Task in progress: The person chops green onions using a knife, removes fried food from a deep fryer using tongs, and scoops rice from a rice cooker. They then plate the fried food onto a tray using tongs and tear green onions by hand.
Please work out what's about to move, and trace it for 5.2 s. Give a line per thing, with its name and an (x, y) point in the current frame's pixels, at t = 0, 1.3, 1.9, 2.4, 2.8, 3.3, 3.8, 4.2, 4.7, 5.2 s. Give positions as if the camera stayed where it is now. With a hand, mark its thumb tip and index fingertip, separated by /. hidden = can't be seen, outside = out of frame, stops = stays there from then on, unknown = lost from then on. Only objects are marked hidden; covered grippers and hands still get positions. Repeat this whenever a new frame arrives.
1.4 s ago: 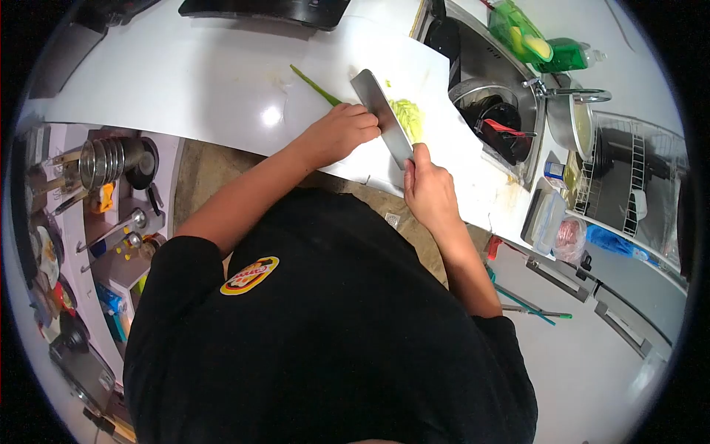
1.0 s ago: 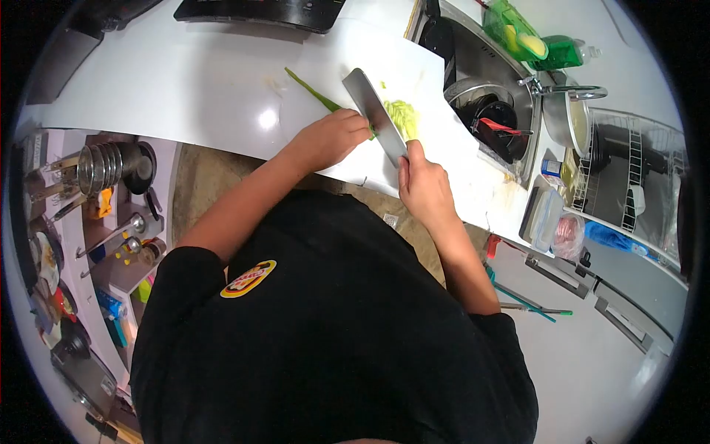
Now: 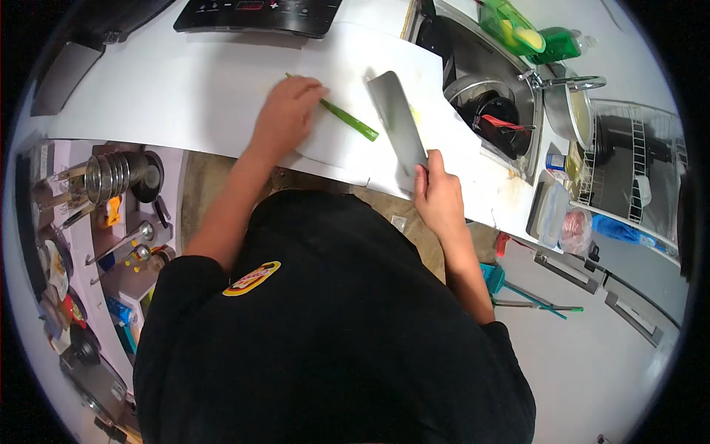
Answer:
steel cleaver: (399, 120) (375, 117) (411, 174) (356, 136) (384, 182) (341, 145) (368, 182) (365, 150) (346, 147) (335, 141)
tapered green onion leaf: (335, 110) hidden (353, 114) (342, 118) (334, 121) (329, 123) (323, 125) (302, 130) (309, 128) hidden
left hand: (314, 110)/(329, 95) (351, 125)/(363, 122) (342, 128)/(351, 121) (334, 131)/(337, 124) (326, 134)/(330, 125) (313, 137)/(316, 131) (309, 141)/(316, 128) (287, 144)/(288, 134) (303, 132)/(302, 121) (314, 133)/(317, 126)
right hand: (421, 168)/(428, 161) (393, 171)/(401, 159) (432, 231)/(441, 215) (381, 193)/(390, 181) (414, 236)/(421, 219) (371, 205)/(380, 189) (402, 241)/(407, 222) (394, 207)/(401, 190) (378, 204)/(385, 191) (374, 200)/(379, 186)

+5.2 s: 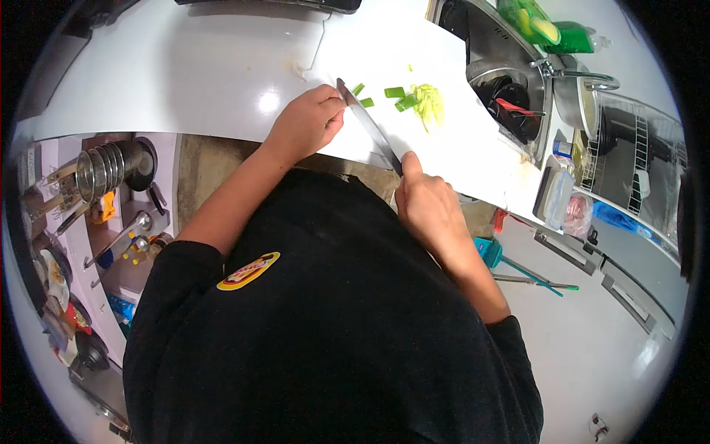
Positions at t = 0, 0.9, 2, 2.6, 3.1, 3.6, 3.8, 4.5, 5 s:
steel cleaver: (368, 124) (461, 139) (478, 141) (468, 147) (466, 146) (463, 146) (462, 129) (431, 150) (391, 160)
short green onion piece: (394, 92) (394, 92) (424, 79) (420, 85) (418, 84) hidden hidden hidden hidden
left hand: (342, 114)/(346, 107) (333, 80)/(340, 75) (420, 77)/(424, 73) (423, 73)/(426, 75) (422, 74)/(424, 73) (431, 87)/(430, 90) (426, 75)/(427, 71) (367, 118)/(367, 99) (324, 170)/(322, 152)
right hand: (410, 187)/(414, 172) (479, 197)/(486, 180) (487, 205)/(505, 182) (493, 205)/(497, 184) (496, 203)/(497, 183) (493, 207)/(498, 186) (495, 180)/(499, 158) (492, 172)/(477, 157) (461, 159)/(445, 140)

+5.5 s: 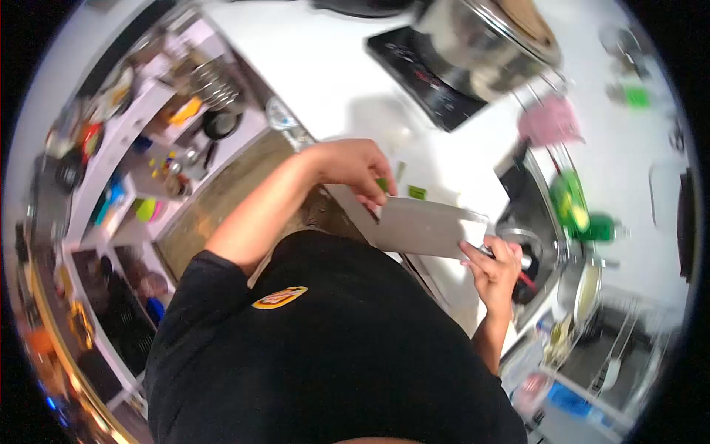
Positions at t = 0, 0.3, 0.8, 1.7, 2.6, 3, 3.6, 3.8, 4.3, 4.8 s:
steel cleaver: (430, 229) (479, 227) (499, 266) (487, 261) stops
short green onion piece: (382, 184) (423, 190) (444, 203) (443, 207) (461, 213) (468, 215) (469, 215) (469, 215) (466, 215) (462, 216)
left hand: (384, 203)/(393, 198) (420, 204)/(432, 196) (445, 208)/(452, 207) (436, 212)/(456, 202) (457, 223)/(478, 209) (462, 215)/(465, 208) (458, 225)/(458, 221) (459, 223)/(458, 222) (460, 214)/(461, 212) (459, 211)/(461, 210)
right hand: (469, 262)/(469, 244) (485, 279)/(498, 260) (469, 304)/(488, 291) (460, 291)/(475, 281) (463, 231)/(471, 225) (468, 229)/(477, 226) (470, 228)/(477, 229) stops

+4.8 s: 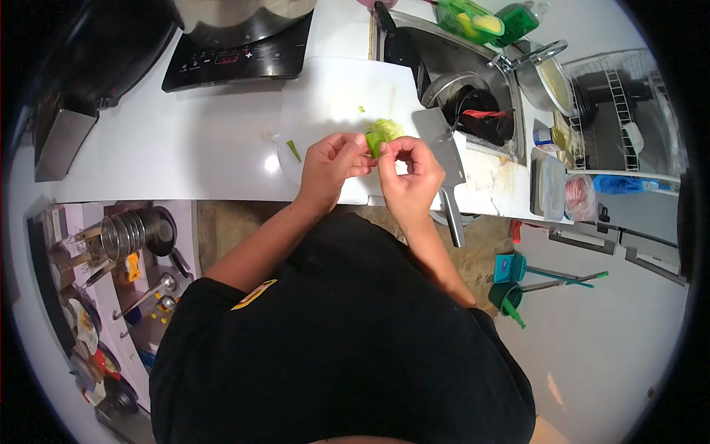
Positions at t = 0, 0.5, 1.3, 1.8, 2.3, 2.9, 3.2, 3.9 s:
short green onion piece: (374, 145) (327, 110) stops
short dark green onion piece: (365, 141) (365, 141) (365, 141) (363, 140) (340, 121) (343, 124) (354, 130) (361, 122)
left hand: (367, 144)/(369, 138) (327, 116)/(326, 101) (364, 150)/(369, 136) (367, 151)/(359, 139) (342, 130)/(333, 127) (345, 126)/(349, 111) (356, 132)/(361, 119) (365, 141)/(361, 123)
right hand: (386, 148)/(394, 150) (378, 144)/(376, 142) (372, 144)/(374, 141) (407, 138)/(407, 138) (391, 142)/(392, 138) (375, 141)/(370, 130) (368, 145)/(367, 128) (370, 132)/(375, 129)

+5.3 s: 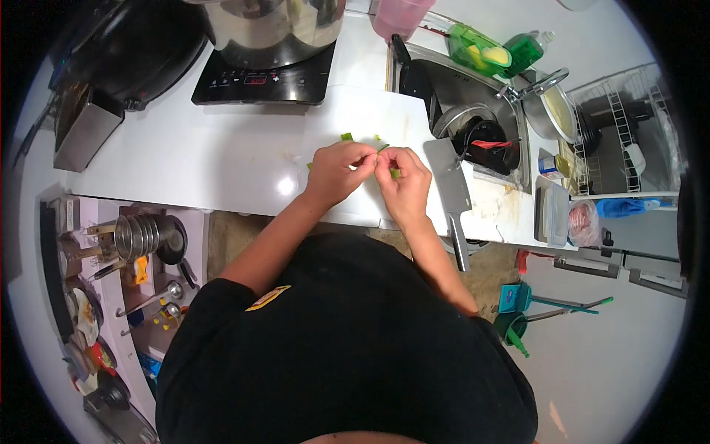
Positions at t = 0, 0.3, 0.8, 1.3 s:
left hand: (374, 156)/(376, 150) (373, 156)/(373, 154) (369, 155)/(372, 153) (368, 163)/(364, 161)

